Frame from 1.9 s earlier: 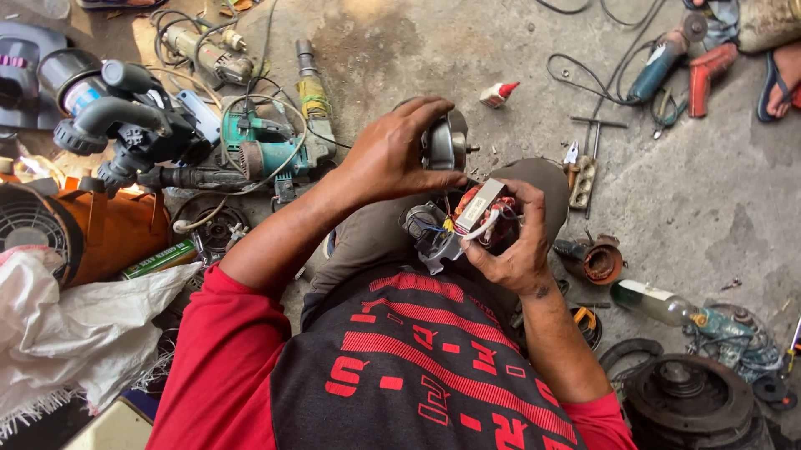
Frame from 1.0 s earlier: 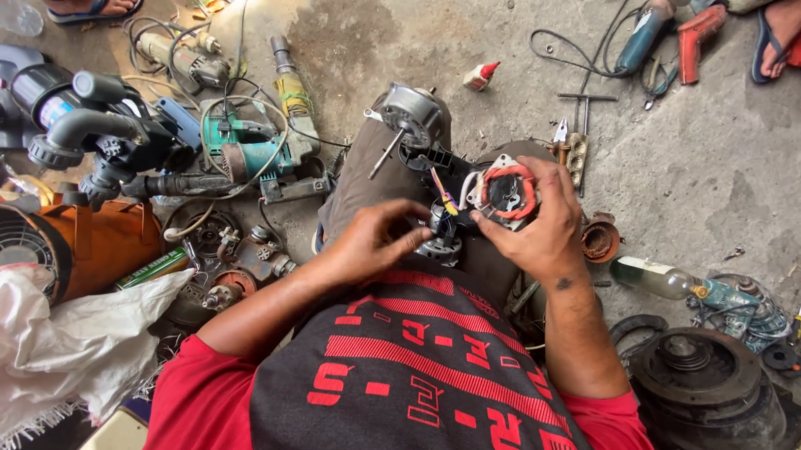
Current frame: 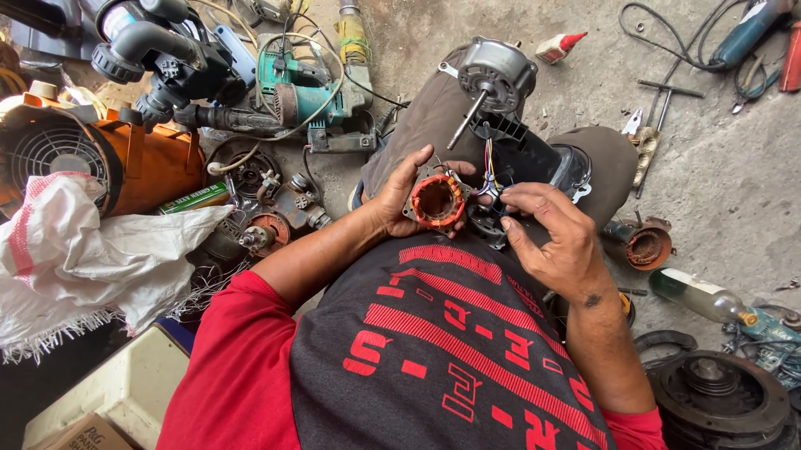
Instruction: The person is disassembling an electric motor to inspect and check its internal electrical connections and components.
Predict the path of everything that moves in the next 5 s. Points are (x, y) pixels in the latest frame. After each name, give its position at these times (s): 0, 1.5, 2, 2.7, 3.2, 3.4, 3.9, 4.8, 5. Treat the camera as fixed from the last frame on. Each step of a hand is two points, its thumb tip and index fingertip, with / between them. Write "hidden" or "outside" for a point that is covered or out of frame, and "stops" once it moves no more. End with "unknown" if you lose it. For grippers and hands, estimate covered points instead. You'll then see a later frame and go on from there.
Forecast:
silver motor cover with rotor and shaft: (496, 72) (487, 83) (455, 85) (448, 61) (437, 64) (432, 69) (383, 81) (418, 98) (420, 101)
black fan base with orange panel: (538, 160) (538, 160) (659, 113) (651, 130) (631, 140) (608, 146) (628, 108) (630, 85) (620, 85)
green and black screwdriver: hidden hidden hidden (528, 251) (640, 234) (636, 192) (564, 235) (606, 85) (598, 88)
left hand: (426, 148)/(473, 172) (425, 90)/(429, 81) (460, 69)/outside (487, 128)/(408, 50) (469, 119)/(397, 45) (456, 121)/(444, 119) (477, 105)/(459, 58) (498, 120)/(501, 69) (501, 121)/(502, 68)
right hand: (504, 217)/(500, 200) (498, 125)/(503, 111) (735, 167)/(722, 164) (524, 259)/(515, 258) (642, 243)/(627, 225) (633, 210)/(629, 175) (559, 261)/(561, 225) (602, 112)/(631, 62) (596, 121)/(622, 70)

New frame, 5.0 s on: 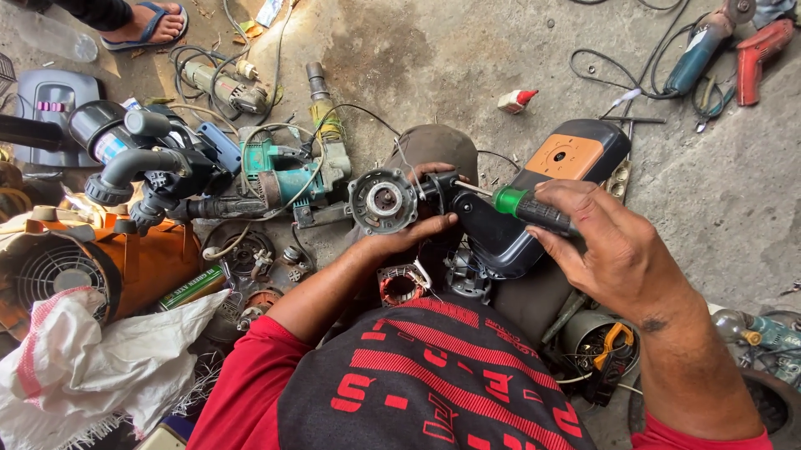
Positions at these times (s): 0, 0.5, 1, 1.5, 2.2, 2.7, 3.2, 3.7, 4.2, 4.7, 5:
silver motor cover with rotor and shaft: (383, 201) (388, 197) (395, 190) (390, 191) (394, 186) (384, 189) (399, 197) (393, 194) (400, 204) (384, 193) (401, 177)
black fan base with orange panel: (544, 202) (527, 200) (525, 204) (527, 206) (523, 216) (536, 202) (539, 180) (521, 168) (542, 188) (547, 201) (547, 206)
green and black screwdriver: (526, 206) (520, 200) (519, 201) (515, 187) (544, 175) (637, 265) hidden hidden hidden hidden (568, 282)
left hand: (456, 218)/(450, 170) (454, 215)/(449, 167) (459, 212)/(453, 165) (455, 213)/(451, 164) (455, 210)/(453, 164) (452, 211)/(451, 162) (472, 216)/(457, 159) (441, 186)/(425, 135) (479, 198)/(475, 149) (458, 210)/(453, 162) (474, 193)/(451, 147)
right hand: (531, 231)/(542, 193) (521, 227)/(552, 189) (538, 234)/(520, 197) (527, 209)/(517, 175) (558, 188)/(560, 151) (653, 272)/(656, 274) (466, 250)/(495, 170) (406, 219)/(359, 163) (404, 225)/(372, 168) (659, 208)/(660, 210) (572, 292)/(579, 293)

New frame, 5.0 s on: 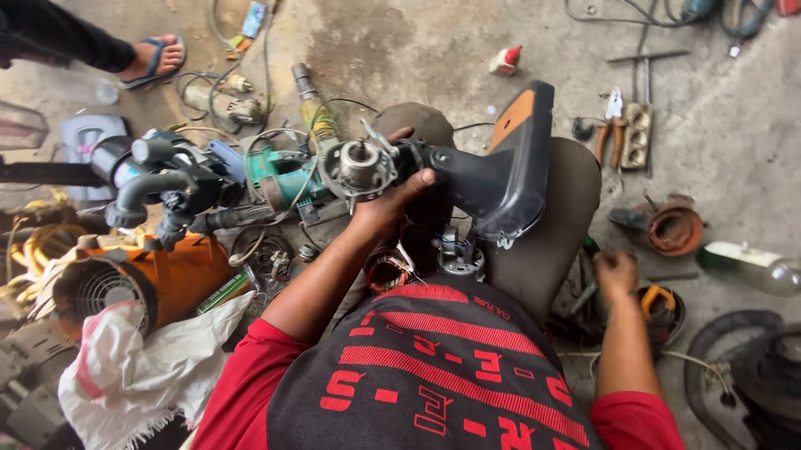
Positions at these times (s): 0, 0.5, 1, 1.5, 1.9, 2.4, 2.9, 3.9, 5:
silver motor cover with rotor and shaft: (358, 167) (397, 207) (389, 203) (380, 206) (376, 204) (372, 204) (386, 185) (372, 195) (348, 206)
black fan base with orange panel: (507, 172) (531, 170) (523, 166) (505, 166) (506, 168) (506, 170) (499, 166) stops
green and black screwdriver: (591, 249) (591, 249) (590, 239) (611, 234) (673, 132) (538, 77) (508, 70) (477, 89) (483, 71)
metal-handled hammer: (583, 297) (613, 279) (603, 269) stops
left hand: (432, 172)/(407, 128) (447, 237)/(458, 190) (406, 225)/(400, 166) (423, 197)/(402, 162) (421, 187)/(408, 165) (416, 182)/(401, 170) (347, 193)/(341, 147) (401, 218)/(385, 171) (378, 231)/(362, 182)
right hand: (594, 256)/(603, 256) (559, 298)/(572, 304) (581, 259)/(599, 242) (609, 237)/(624, 236) (687, 138)/(714, 111) (527, 93)/(542, 62) (491, 94)/(506, 66) (459, 76)/(497, 83) (469, 108)/(456, 65)

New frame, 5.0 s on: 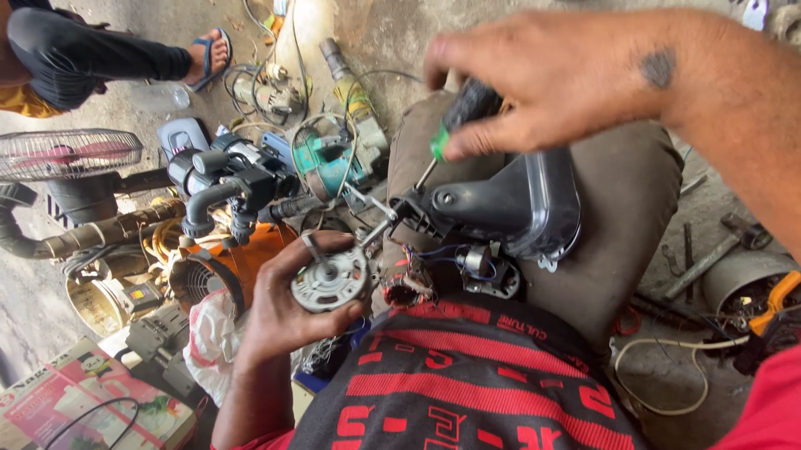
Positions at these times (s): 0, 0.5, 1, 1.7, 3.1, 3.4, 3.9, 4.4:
silver motor cover with rotor and shaft: (330, 278) (295, 284) (352, 256) (441, 240) hidden hidden hidden hidden
green and black screwdriver: (461, 119) (602, 41) hidden hidden hidden hidden hidden hidden
left hand: (362, 306)/(349, 243) (278, 338)/(293, 250) (284, 329)/(331, 224) (315, 378)/(354, 229) (376, 293)/(375, 265) (403, 292)/(399, 267) (418, 292)/(406, 246) (417, 288)/(426, 267)
right hand: (454, 160)/(441, 93) (636, 7)/(604, 14) (702, 227)/(714, 218) (437, 311)/(402, 275) (692, 131)/(702, 128) (652, 288)/(655, 269) (475, 289)/(465, 254) (464, 296)/(456, 265)

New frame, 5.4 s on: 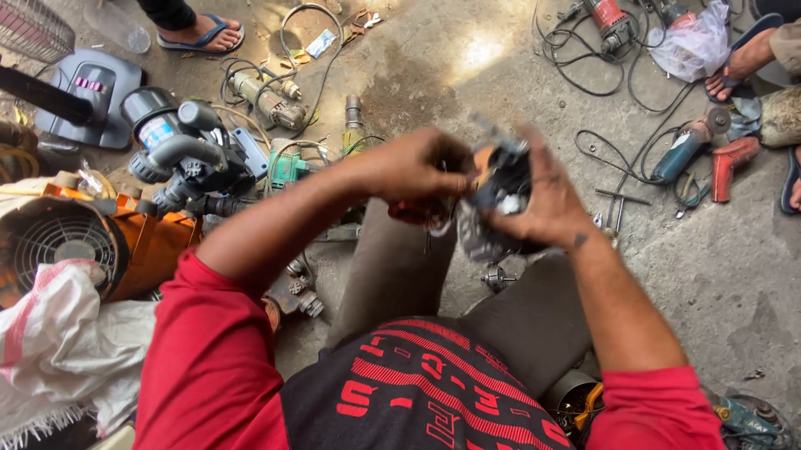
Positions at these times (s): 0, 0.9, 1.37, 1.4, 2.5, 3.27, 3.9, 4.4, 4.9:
silver motor cover with rotor and shaft: (496, 280) (496, 280) (496, 280) (496, 280) (496, 280) (496, 280) (492, 275) (561, 273) (549, 292)
stator with red copper windings: (417, 207) (388, 116) (382, 107) stops
black fan base with orange panel: (501, 175) (463, 85) (471, 82) (469, 84) (444, 103) stops
metal rear motor cover with blue wires: (486, 234) (417, 136) stops
left hand: (472, 191)/(468, 193) (398, 120)/(394, 108) (388, 102)/(385, 96) (387, 101)/(385, 96) (380, 101)/(379, 96) (376, 87)/(366, 79) (365, 152)/(360, 147) (562, 317)/(554, 221) (557, 333)/(570, 271)
right hand: (468, 221)/(509, 122) (422, 111)/(407, 83) (430, 117)/(436, 83) (431, 119)/(437, 87) (485, 198)/(485, 189) (521, 208)/(523, 201) (506, 285)/(504, 288) (580, 291)/(568, 281) (559, 318)/(556, 317)

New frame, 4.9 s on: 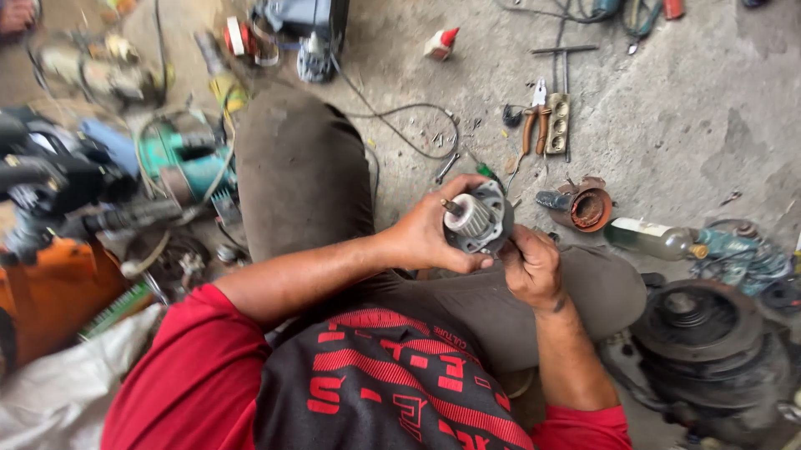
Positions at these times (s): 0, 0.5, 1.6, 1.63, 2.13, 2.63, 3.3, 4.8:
silver motor cover with rotor and shaft: (477, 217) (465, 213) (481, 257) (482, 259) (470, 243) (470, 227) (438, 159) (417, 128)
left hand: (490, 268)/(493, 186) (472, 252)/(480, 185) (445, 264)/(509, 226) (438, 268)/(510, 225) (462, 266)/(493, 214) (470, 249)/(489, 207) (452, 175)/(450, 159) (406, 127)/(394, 109)
right hand: (500, 240)/(497, 239) (495, 229)/(488, 241) (504, 263)/(490, 264) (504, 262)/(490, 261) (498, 247)/(479, 240) (500, 241)/(486, 228) (641, 311)/(640, 303) (637, 212)/(662, 208)

